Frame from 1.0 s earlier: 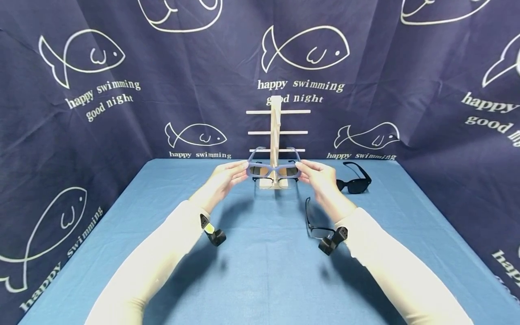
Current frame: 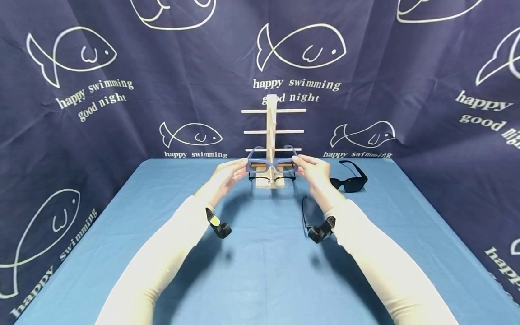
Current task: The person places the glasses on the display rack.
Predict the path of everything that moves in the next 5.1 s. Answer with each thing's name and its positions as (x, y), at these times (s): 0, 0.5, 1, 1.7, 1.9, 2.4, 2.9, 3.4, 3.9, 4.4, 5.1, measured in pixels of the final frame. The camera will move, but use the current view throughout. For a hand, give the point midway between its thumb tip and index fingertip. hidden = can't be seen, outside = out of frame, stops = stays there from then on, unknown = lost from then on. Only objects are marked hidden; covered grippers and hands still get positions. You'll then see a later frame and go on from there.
left hand: (251, 161) (251, 160) (252, 160) (246, 160) (244, 161) (243, 163) (247, 166) (257, 171) (267, 179) (282, 185) (301, 201)
right hand: (301, 156) (301, 155) (301, 154) (305, 155) (308, 154) (316, 156) (322, 162) (331, 169) (345, 175) (358, 181) (369, 198)

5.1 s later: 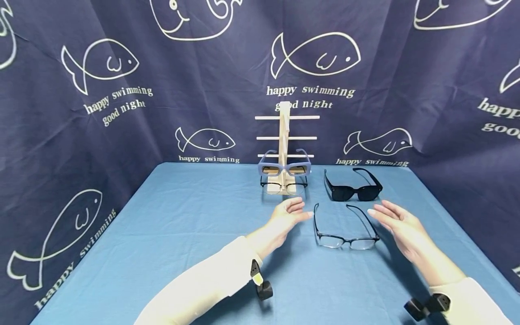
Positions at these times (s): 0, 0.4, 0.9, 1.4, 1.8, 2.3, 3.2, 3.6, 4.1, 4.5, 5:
black-framed clear eyeglasses: (348, 240) (348, 240) (348, 243) (350, 242) (347, 241) (342, 242) (345, 242) (346, 242) (342, 242) (338, 240) (334, 235)
left hand: (313, 207) (318, 217) (322, 225) (324, 231) (323, 231) (320, 230) (320, 230) (321, 226) (321, 223) (322, 215) (322, 207)
right hand: (384, 207) (381, 217) (378, 226) (375, 232) (379, 235) (375, 234) (379, 235) (381, 232) (382, 230) (385, 223) (388, 213)

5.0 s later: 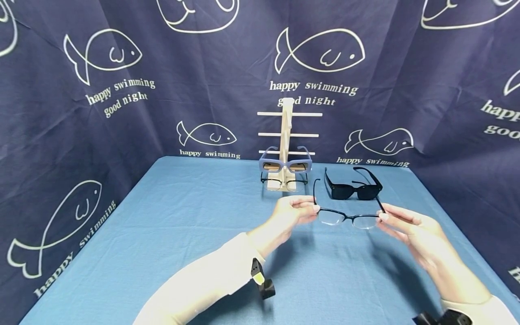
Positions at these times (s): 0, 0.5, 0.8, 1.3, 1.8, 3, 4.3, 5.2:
black-framed clear eyeglasses: (349, 217) (351, 213) (350, 212) (349, 208) (345, 201) (332, 192) (312, 178) (295, 166)
left hand: (323, 204) (324, 200) (324, 198) (322, 193) (318, 187) (304, 177) (283, 165) (269, 157)
right hand: (389, 211) (391, 208) (392, 207) (390, 204) (387, 198) (374, 187) (352, 172) (331, 158)

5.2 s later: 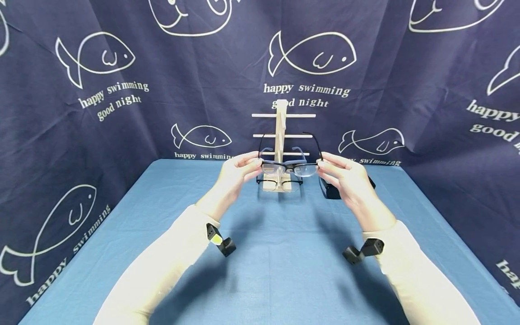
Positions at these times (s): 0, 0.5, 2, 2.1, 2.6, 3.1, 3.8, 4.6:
black-framed clear eyeglasses: (289, 166) (285, 165) (284, 153) (284, 153) (282, 150) stops
left hand: (264, 158) (261, 156) (261, 146) (261, 145) (261, 143) (260, 141) (260, 140) (259, 145)
right hand: (325, 158) (319, 156) (317, 147) (317, 147) (315, 144) (313, 142) (312, 141) (314, 145)

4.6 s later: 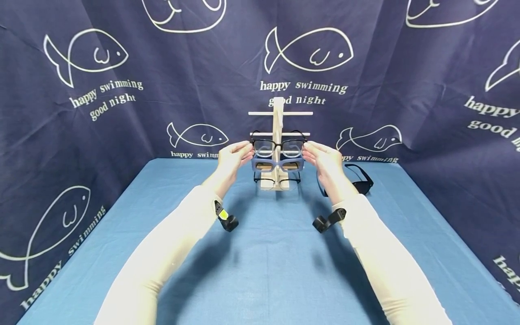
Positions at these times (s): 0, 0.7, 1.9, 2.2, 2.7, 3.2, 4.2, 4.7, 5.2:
left hand: (255, 144) (254, 154) (270, 169) (278, 173) (290, 175) (304, 174) (327, 175) (332, 176) (331, 177)
right hand: (312, 143) (317, 150) (321, 167) (324, 173) (330, 176) (340, 181) (368, 172) (375, 169) (376, 167)

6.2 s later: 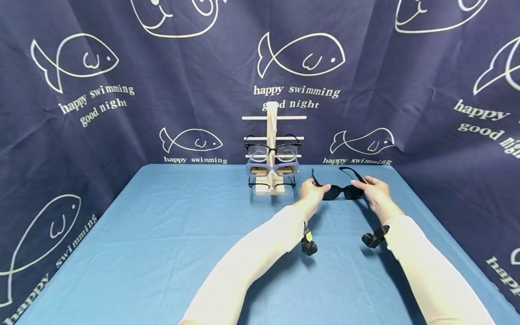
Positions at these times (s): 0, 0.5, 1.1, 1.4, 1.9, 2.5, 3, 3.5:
black sunglasses: (342, 190) (341, 188) (340, 188) (342, 189) (345, 189) (352, 189) (355, 189) (357, 191)
right hand: (365, 177) (363, 180) (365, 184) (365, 186) (372, 184) (378, 185) (377, 182) (381, 181)

